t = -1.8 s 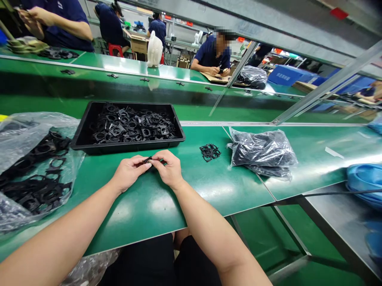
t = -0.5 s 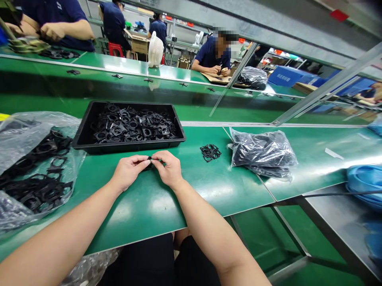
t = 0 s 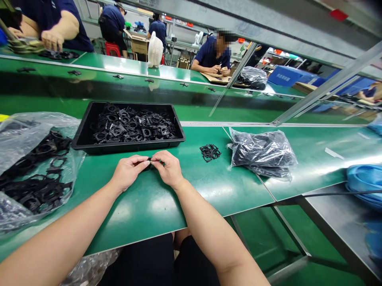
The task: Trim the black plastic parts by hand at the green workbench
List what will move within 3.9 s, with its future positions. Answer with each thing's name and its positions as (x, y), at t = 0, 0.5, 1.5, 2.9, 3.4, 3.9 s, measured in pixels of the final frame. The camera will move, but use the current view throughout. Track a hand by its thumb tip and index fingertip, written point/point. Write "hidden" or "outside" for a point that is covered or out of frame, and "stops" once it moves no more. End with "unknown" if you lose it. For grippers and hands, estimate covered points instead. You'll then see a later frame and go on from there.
left hand: (150, 162)/(150, 159) (150, 164)/(152, 162) (150, 162)/(149, 159) (145, 160)/(143, 153) unknown
right hand: (152, 161)/(150, 162) (152, 162)/(153, 163) (152, 161)/(151, 163) (150, 161)/(154, 158) (147, 169)/(154, 164) (150, 165)/(153, 163)

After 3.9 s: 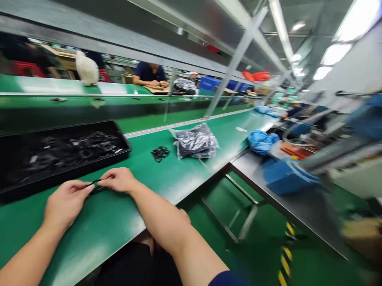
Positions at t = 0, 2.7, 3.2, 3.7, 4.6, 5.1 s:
small black ring gasket: hidden (158, 154) (113, 168) (100, 180) (99, 182) (98, 183)
right hand: (96, 185)/(101, 182) (156, 156)/(158, 155) (115, 167)/(112, 161) (101, 179)/(98, 175) (99, 182)/(100, 178) (100, 181)/(101, 177)

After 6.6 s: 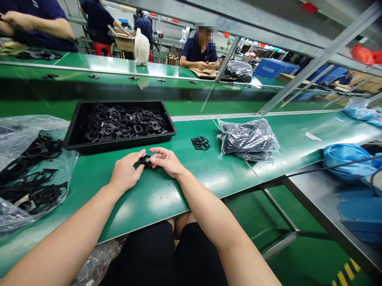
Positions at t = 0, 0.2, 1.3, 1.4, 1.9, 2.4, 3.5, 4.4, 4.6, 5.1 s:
left hand: (143, 164)/(146, 151) (146, 164)/(145, 149) (145, 157)/(146, 158) (144, 157)/(145, 159) (145, 157)/(145, 160) (143, 155)/(141, 153) (145, 154)/(151, 161) (147, 158)/(150, 161) (148, 159)/(151, 160) (145, 157)/(151, 154)
right hand: (150, 160)/(149, 152) (149, 160)/(150, 154) (148, 162)/(149, 157) (148, 162)/(149, 158) (148, 164)/(149, 159) (147, 163)/(149, 157) (148, 159)/(149, 156) (151, 159)/(150, 160) (151, 157)/(151, 157) (151, 156)/(154, 157)

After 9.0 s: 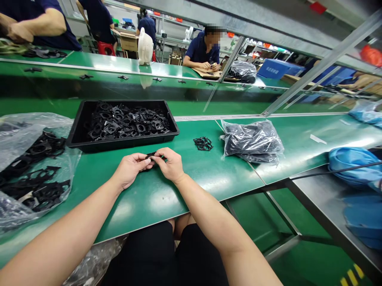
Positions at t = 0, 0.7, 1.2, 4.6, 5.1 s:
left hand: (153, 161)/(150, 159) (154, 164)/(152, 162) (153, 160)/(150, 160) (149, 162)/(143, 156) (145, 153)/(140, 148)
right hand: (153, 156)/(155, 159) (155, 155)/(155, 151) (153, 157)/(155, 158) (149, 164)/(152, 160) (164, 127)/(165, 125)

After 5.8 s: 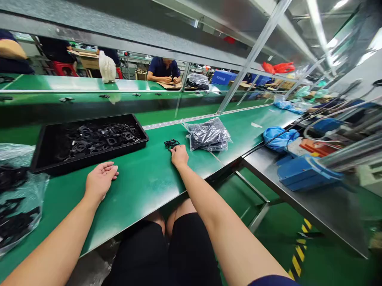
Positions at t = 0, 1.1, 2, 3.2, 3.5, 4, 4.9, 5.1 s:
black plastic frame part: hidden (3, 186) (119, 165) (122, 167) stops
small black ring gasket: (171, 148) (176, 155) (125, 163) stops
left hand: (119, 166)/(114, 163) (18, 190)/(18, 186) (126, 166)/(122, 158) (130, 169)/(126, 160) (130, 171)/(127, 162) (131, 168)/(128, 161) (123, 163)/(123, 165) (123, 163)/(123, 164)
right hand: (171, 148)/(172, 149) (178, 152)/(177, 148) (127, 161)/(129, 158) (129, 163)/(130, 161) (128, 165)/(129, 160) (130, 163)/(129, 159) (127, 167)/(127, 162) (127, 167)/(127, 162)

